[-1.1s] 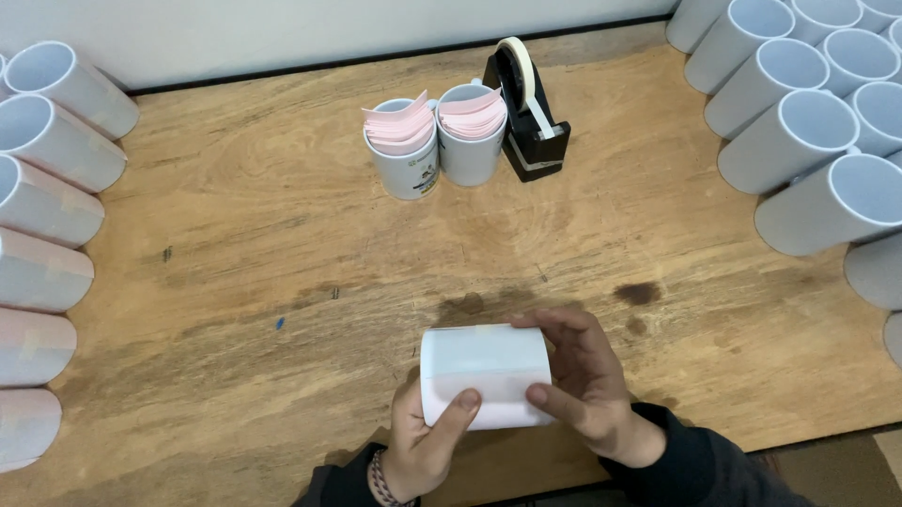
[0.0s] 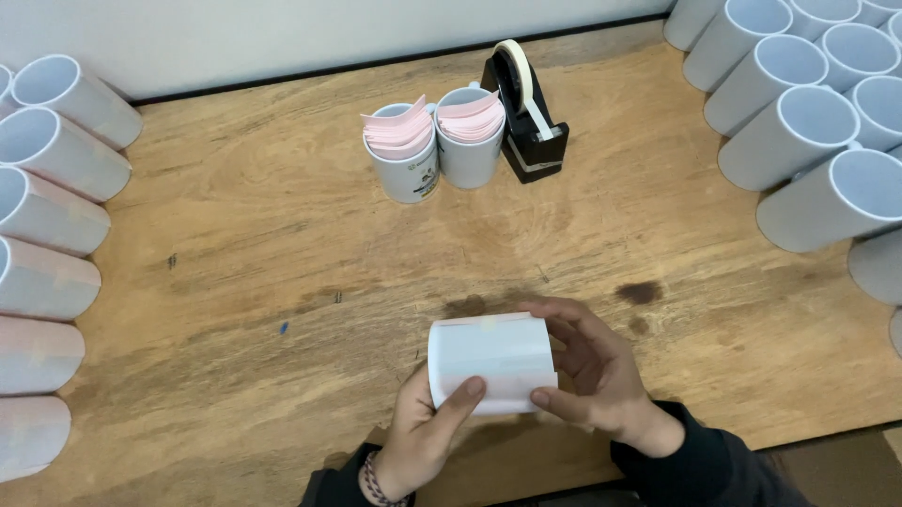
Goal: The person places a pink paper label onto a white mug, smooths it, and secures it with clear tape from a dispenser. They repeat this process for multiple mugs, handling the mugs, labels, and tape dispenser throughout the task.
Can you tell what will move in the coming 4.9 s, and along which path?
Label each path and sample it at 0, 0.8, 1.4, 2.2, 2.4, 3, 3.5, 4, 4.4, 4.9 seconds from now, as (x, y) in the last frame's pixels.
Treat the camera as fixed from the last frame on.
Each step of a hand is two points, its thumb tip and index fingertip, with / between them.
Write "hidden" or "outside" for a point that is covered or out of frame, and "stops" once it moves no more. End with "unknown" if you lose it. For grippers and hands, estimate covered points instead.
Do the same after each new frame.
white mug wrapped with a pink paper label: (490, 365) (488, 362) (471, 355) (491, 365) (489, 366) (480, 369) (478, 367) stops
small strip of tape: hidden hidden hidden hidden hidden hidden (544, 126) (546, 146) stops
left hand: (476, 382)/(489, 351) (467, 370)/(484, 347) (438, 340)/(460, 320) (475, 378)/(490, 346) (473, 376)/(485, 347) (461, 379)/(481, 355) (461, 377)/(478, 351) stops
right hand: (533, 392)/(532, 314) (529, 380)/(524, 311) (514, 405)/(509, 292) (575, 279)/(560, 268) (591, 151)/(583, 145) (543, 117)/(544, 127) (545, 118)/(549, 120) (547, 135)/(554, 149) (548, 143)/(555, 152) (547, 143)/(554, 160)

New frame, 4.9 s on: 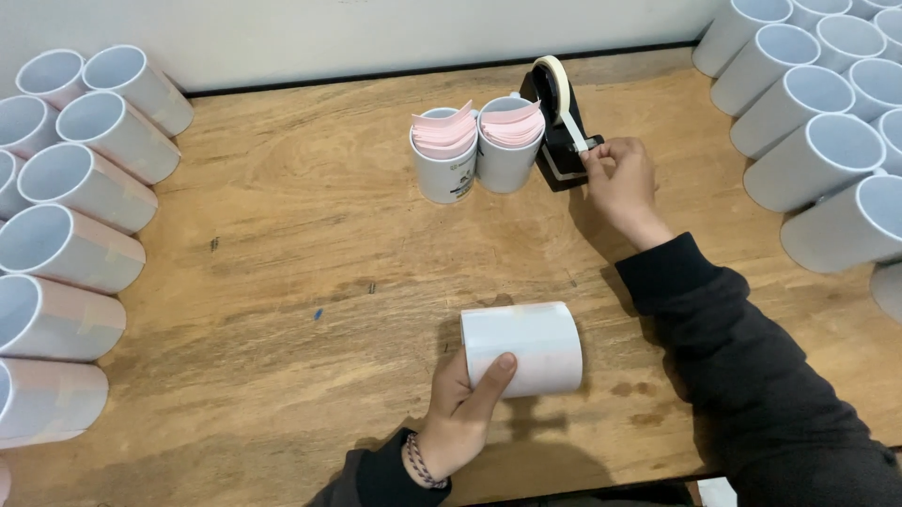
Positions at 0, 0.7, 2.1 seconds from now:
small strip of tape: (585, 156) (578, 281) (544, 353)
right hand: (586, 152)/(591, 168) (590, 281)/(571, 277) (539, 358)/(539, 362)

